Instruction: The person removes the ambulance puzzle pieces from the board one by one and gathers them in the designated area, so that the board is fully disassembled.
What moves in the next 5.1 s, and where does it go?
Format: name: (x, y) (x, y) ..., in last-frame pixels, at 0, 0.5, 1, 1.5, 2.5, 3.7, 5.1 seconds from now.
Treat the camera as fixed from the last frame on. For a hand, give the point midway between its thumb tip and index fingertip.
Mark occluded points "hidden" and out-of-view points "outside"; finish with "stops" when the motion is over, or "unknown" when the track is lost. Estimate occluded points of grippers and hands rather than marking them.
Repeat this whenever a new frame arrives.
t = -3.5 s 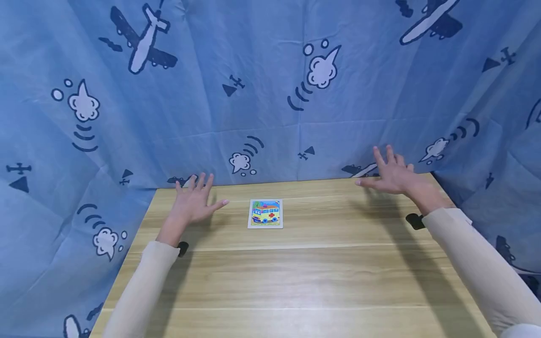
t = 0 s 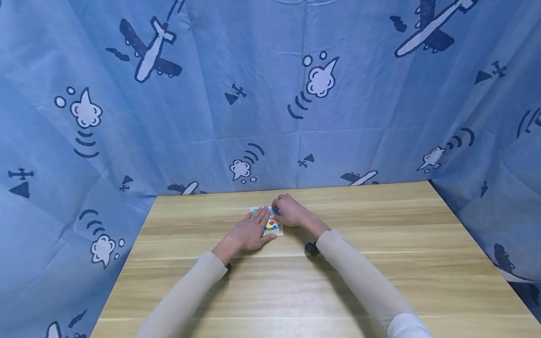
blue corner puzzle piece: (276, 211) (275, 210) (276, 210) (280, 207) (323, 199) (350, 207) (351, 208)
right hand: (283, 213) (283, 212) (286, 208) (291, 204) (334, 197) (361, 203) (360, 201)

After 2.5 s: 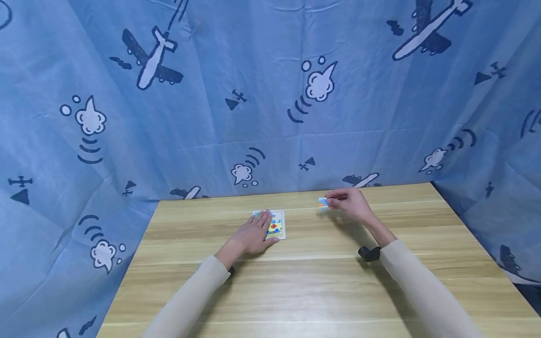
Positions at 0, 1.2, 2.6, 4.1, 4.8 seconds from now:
blue corner puzzle piece: (324, 202) (351, 209) stops
right hand: (335, 199) (363, 206) (362, 203) (286, 210) (280, 216)

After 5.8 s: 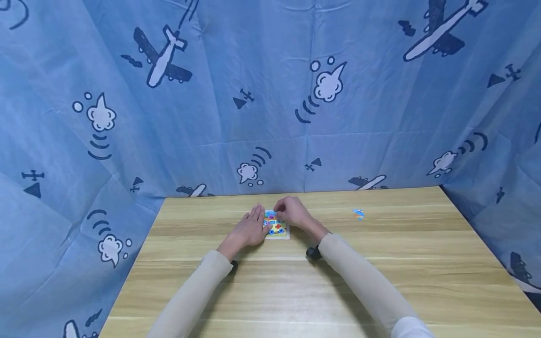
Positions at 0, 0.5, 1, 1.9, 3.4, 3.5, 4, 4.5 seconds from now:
blue and red puzzle piece: (271, 215) (271, 213) (283, 210) (325, 203) (339, 212) stops
right hand: (285, 213) (285, 210) (297, 207) (339, 200) (352, 208) stops

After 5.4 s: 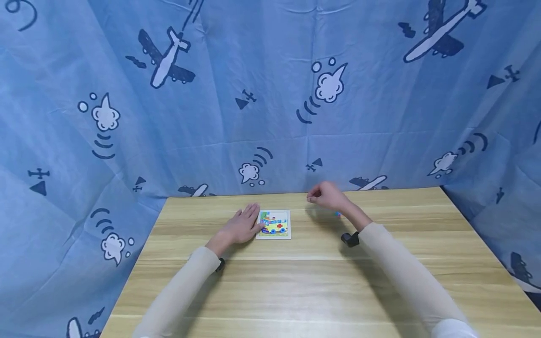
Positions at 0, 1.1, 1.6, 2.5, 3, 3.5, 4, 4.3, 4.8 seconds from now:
right hand: (317, 200) (279, 215) stops

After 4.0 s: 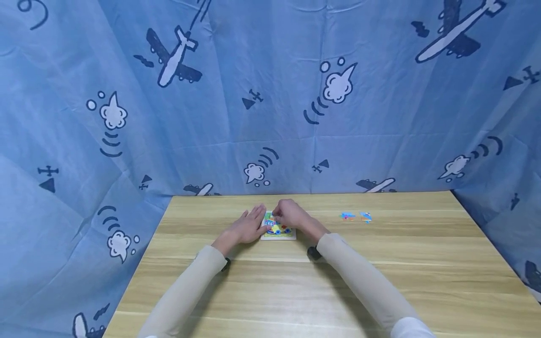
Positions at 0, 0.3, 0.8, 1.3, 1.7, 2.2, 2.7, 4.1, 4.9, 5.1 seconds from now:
green corner puzzle piece: (269, 216) (269, 216) (269, 216) (269, 216) (270, 214) (280, 206) (304, 203) (329, 215) stops
right hand: (283, 215) (283, 215) (282, 219) (282, 218) (284, 215) (295, 206) (317, 200) (341, 211) stops

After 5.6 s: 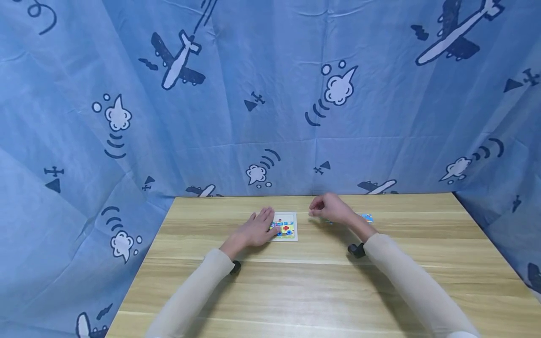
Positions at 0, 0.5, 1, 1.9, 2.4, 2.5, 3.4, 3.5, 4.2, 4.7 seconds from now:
yellow puzzle piece with red cross: (288, 226) (288, 226) (288, 226) (288, 226) (288, 226) (288, 226) (290, 220) (293, 218) (324, 215) (355, 215)
right hand: (319, 213) (304, 221) (300, 225) (299, 223) (299, 223) (299, 223) (302, 217) (306, 216) (338, 211) (368, 211)

